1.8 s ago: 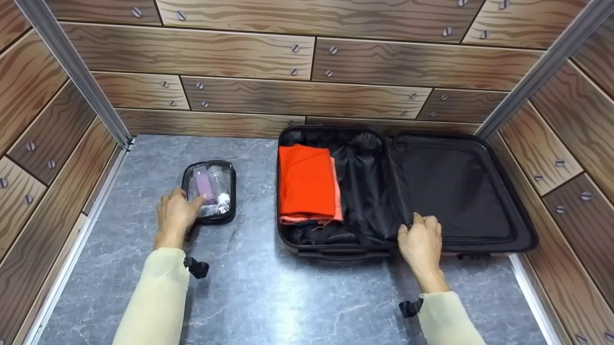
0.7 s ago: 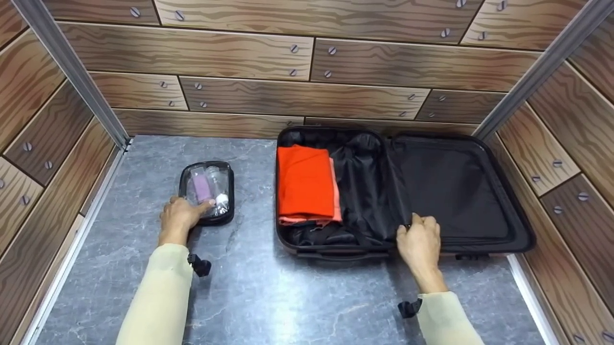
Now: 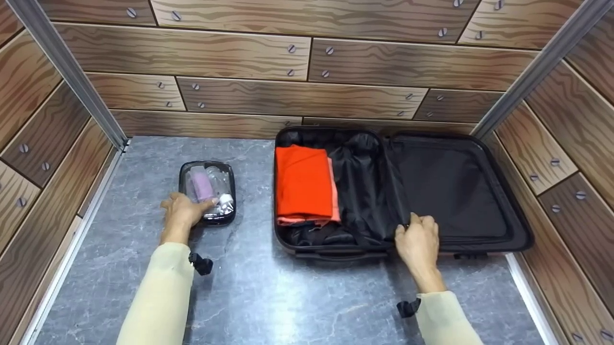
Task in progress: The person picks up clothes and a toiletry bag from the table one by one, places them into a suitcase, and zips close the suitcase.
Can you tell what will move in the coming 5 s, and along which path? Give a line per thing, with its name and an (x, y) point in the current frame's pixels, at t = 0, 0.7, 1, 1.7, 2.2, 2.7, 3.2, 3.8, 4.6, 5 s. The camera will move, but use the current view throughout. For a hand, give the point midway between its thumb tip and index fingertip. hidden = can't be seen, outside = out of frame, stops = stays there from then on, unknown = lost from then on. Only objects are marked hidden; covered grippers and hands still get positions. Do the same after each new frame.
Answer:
clear toiletry bag with black trim: (208, 192) (212, 186) (213, 173) (282, 149) (332, 160) (357, 172) (364, 186) (366, 195) stops
left hand: (207, 201) (210, 192) (211, 182) (277, 158) (324, 167) (348, 178) (353, 187) (355, 196) (363, 210) (361, 212)

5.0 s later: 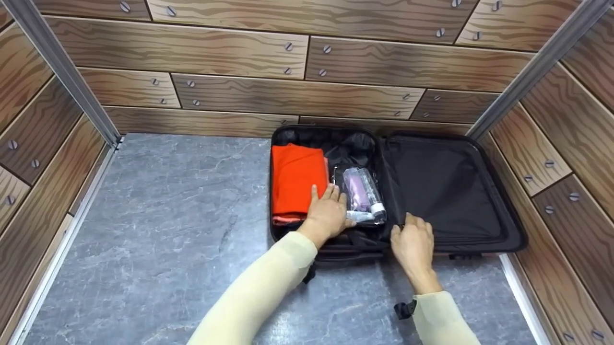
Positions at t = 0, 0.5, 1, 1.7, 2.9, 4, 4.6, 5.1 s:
left hand: (357, 212) (344, 202) (283, 195) (282, 205) (285, 211) stops
right hand: (408, 222) (408, 223) (409, 223) (409, 223) (409, 224) (472, 232) (495, 249) (476, 249)

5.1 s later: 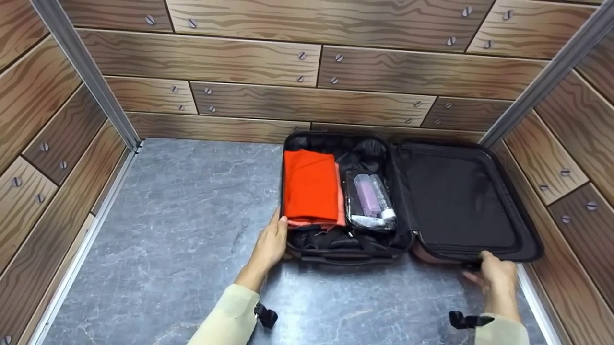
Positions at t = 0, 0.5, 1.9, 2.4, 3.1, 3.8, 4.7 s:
rose-gold hard-shell suitcase with black lining: (404, 197) (407, 195) (405, 182) (397, 179) (370, 177) (362, 176) (351, 183)
right hand: (489, 258) (512, 249) (511, 214) (477, 207) (427, 212) (384, 220) (353, 243)

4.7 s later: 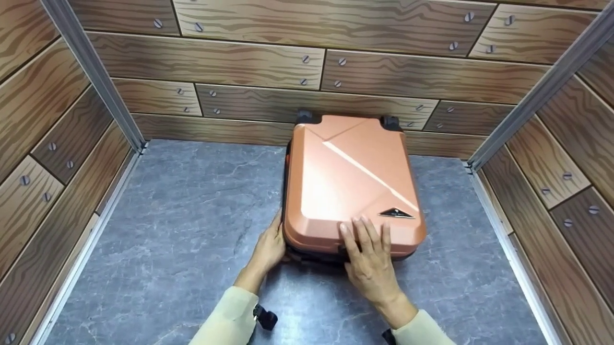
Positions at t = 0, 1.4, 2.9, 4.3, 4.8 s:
left hand: (295, 217) (301, 208) (307, 224) (306, 212) unknown
right hand: (355, 245) (423, 214) (422, 238) (426, 244) (426, 245)

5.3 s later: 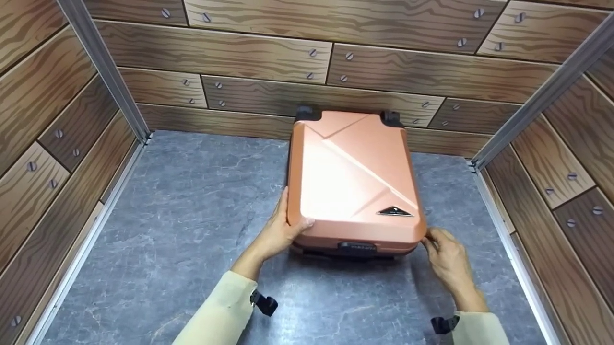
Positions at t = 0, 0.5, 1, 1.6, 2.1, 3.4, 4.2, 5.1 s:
right hand: (428, 240) (427, 239) (429, 241) (425, 244) (422, 250) (420, 258) (416, 265) (414, 267)

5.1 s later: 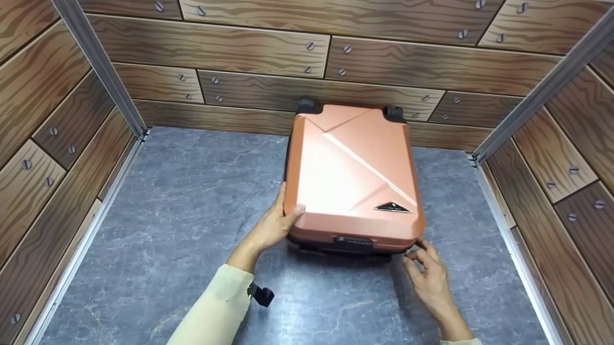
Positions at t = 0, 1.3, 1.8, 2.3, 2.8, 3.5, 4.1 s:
right hand: (413, 263) (408, 264) (407, 265) (405, 266) (403, 264) (388, 264) (359, 260)

